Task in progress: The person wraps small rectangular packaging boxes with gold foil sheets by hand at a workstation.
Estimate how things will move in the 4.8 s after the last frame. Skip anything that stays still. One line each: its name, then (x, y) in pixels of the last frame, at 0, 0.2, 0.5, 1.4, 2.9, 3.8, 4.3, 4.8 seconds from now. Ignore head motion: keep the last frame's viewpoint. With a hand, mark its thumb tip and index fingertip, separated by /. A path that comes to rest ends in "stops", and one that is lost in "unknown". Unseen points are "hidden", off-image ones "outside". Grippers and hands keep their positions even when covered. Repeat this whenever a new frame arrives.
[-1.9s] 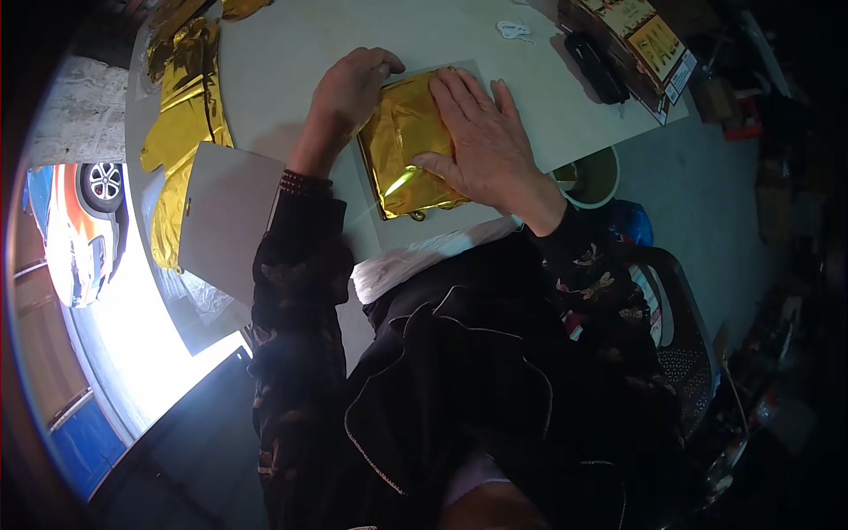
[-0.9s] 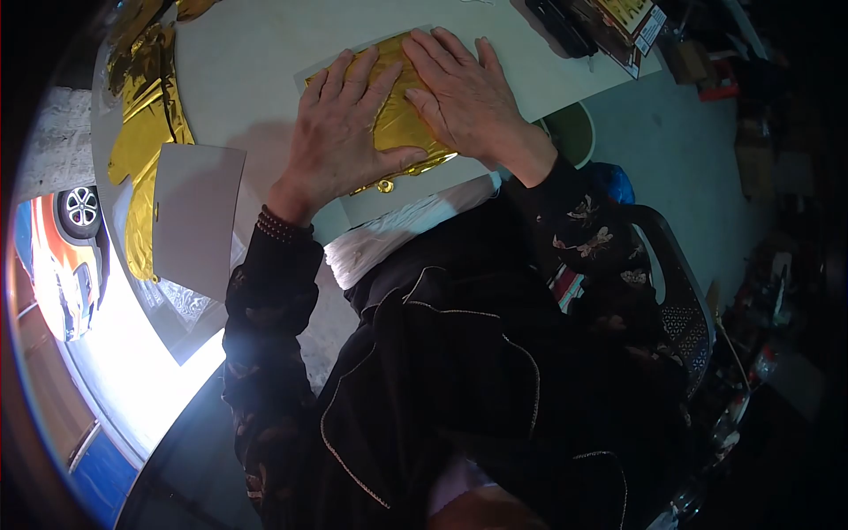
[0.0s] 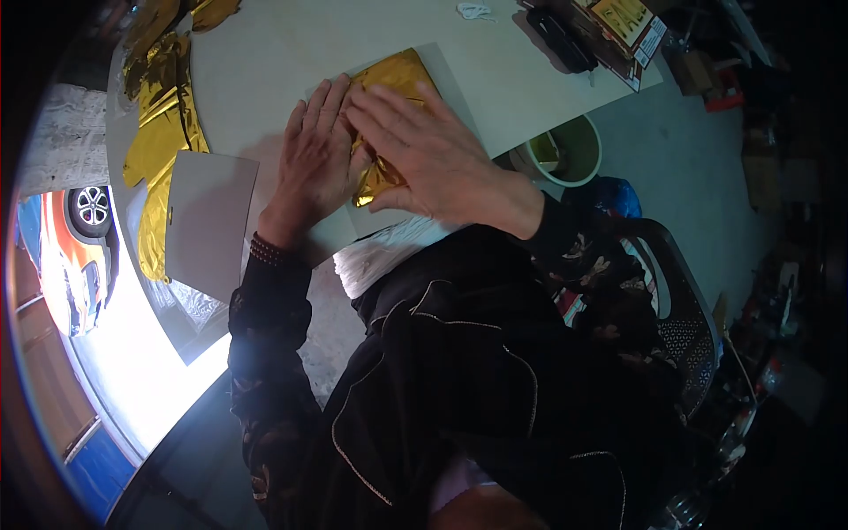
left hand: (367, 141)/(353, 88) (367, 144)/(351, 87) (365, 144)/(351, 83) (387, 222)/(366, 184) (389, 204)/(383, 166) (385, 191)/(386, 180) (381, 194)/(386, 185) (373, 201)/(376, 188)
right hand: (368, 195)/(355, 108) (348, 179)/(341, 88) (359, 153)/(378, 65) (369, 148)/(370, 69) stops

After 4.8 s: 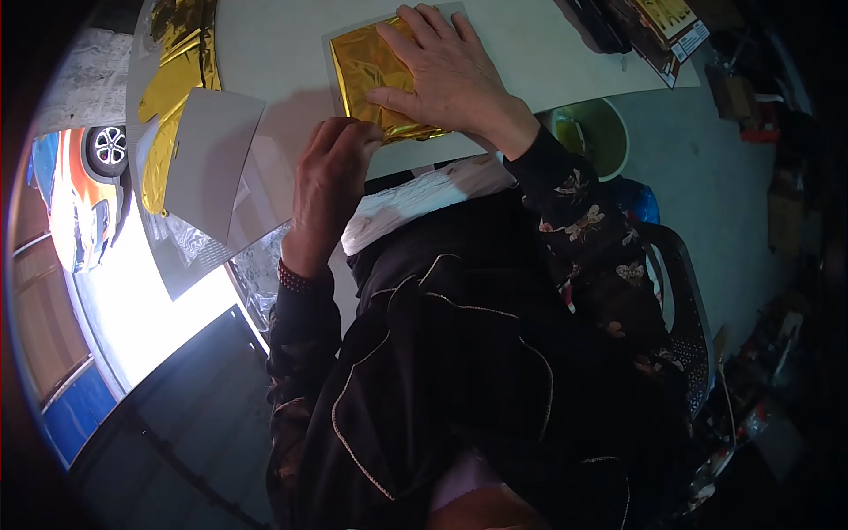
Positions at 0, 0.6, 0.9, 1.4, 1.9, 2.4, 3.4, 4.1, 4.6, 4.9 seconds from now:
left hand: (372, 148)/(376, 135) (374, 147)/(377, 136) (373, 145)/(374, 131) (371, 154)/(368, 144) (398, 139)/(399, 123) (391, 140)/(395, 126) (379, 142)/(383, 123) (371, 140)/(360, 118) (378, 145)/(366, 120) (375, 152)/(374, 125)

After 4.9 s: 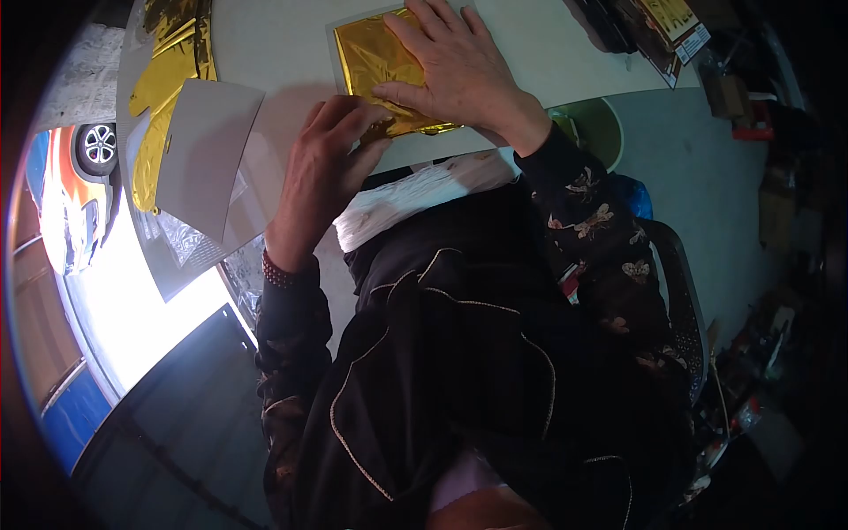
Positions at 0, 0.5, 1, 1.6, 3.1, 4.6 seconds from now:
left hand: (382, 144)/(382, 116) (382, 137)/(382, 115) (378, 131)/(381, 123) (386, 130)/(389, 106) (393, 101)/(379, 49) (439, 92)/(427, 30)

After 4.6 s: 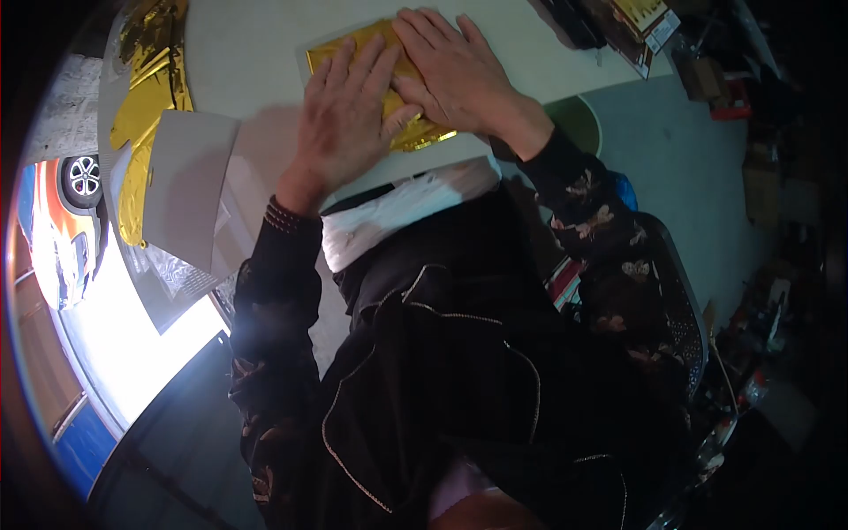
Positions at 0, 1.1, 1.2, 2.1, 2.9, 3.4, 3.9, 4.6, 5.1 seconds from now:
left hand: (412, 106)/(395, 45) (384, 92)/(358, 40) (385, 94)/(361, 41) (390, 92)/(359, 39) (391, 92)/(360, 37) (392, 93)/(359, 38) (389, 97)/(350, 43) (404, 107)/(376, 38) (418, 87)/(397, 17)
right hand: (392, 83)/(399, 20) (394, 77)/(388, 22) (387, 69)/(379, 18) (382, 31)/(391, 18) (386, 34)/(379, 14) (384, 15)/(391, 16) (383, 20)/(389, 10) (382, 36)/outside (393, 71)/(375, 31)

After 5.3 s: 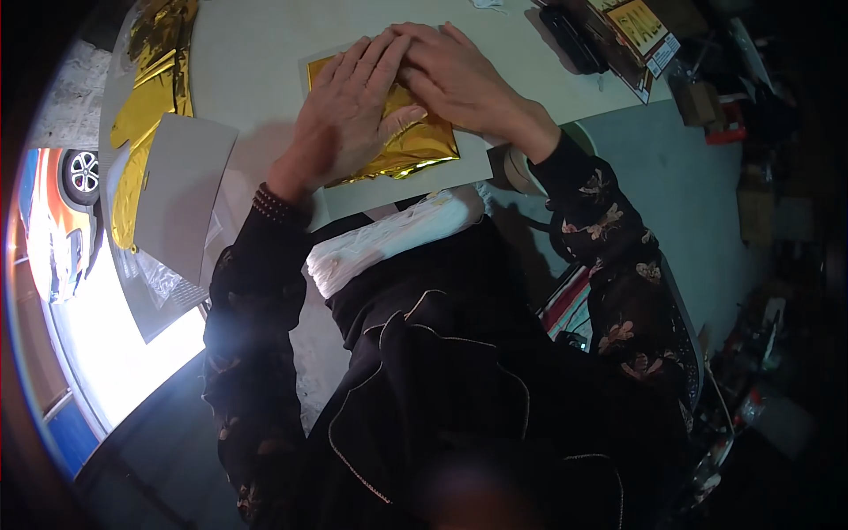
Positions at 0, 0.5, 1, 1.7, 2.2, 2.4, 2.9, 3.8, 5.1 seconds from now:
right hand: (404, 76)/(392, 45) (432, 223)/(414, 194) (425, 226)/(404, 189) (432, 222)/(417, 194) (427, 222)/(412, 189) (446, 220)/(437, 197) (421, 182)/(412, 169) (411, 178)/(416, 165) (445, 157)/(430, 130)

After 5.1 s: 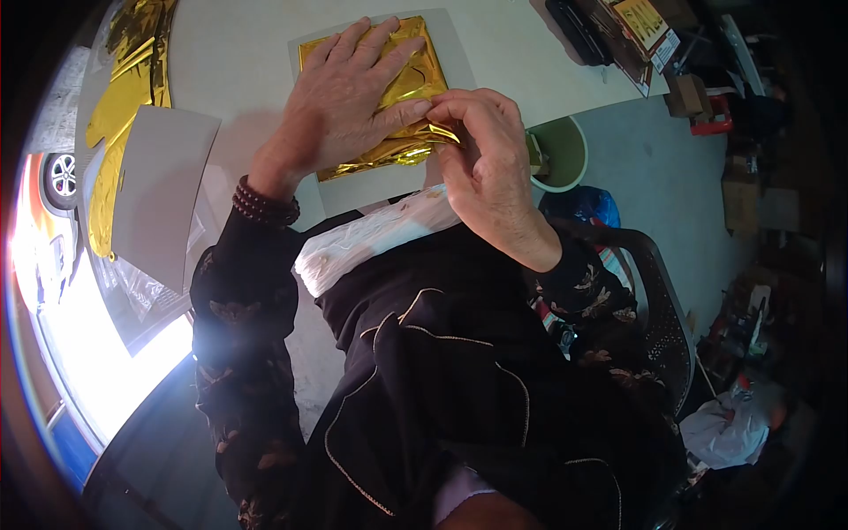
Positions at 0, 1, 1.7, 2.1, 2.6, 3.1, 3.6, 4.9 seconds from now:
left hand: (421, 104)/(414, 35) (428, 136)/(415, 36) (422, 140)/(419, 37) (425, 130)/(414, 36) (428, 136)/(419, 43) (411, 131)/(425, 49) (413, 126)/(426, 51) (418, 143)/(414, 48)
right hand: (451, 147)/(437, 117) (441, 141)/(445, 66) (463, 152)/(474, 95) (410, 214)/(427, 126) (441, 207)/(473, 117) (433, 207)/(441, 128) (410, 245)/(401, 182) (419, 223)/(401, 168)

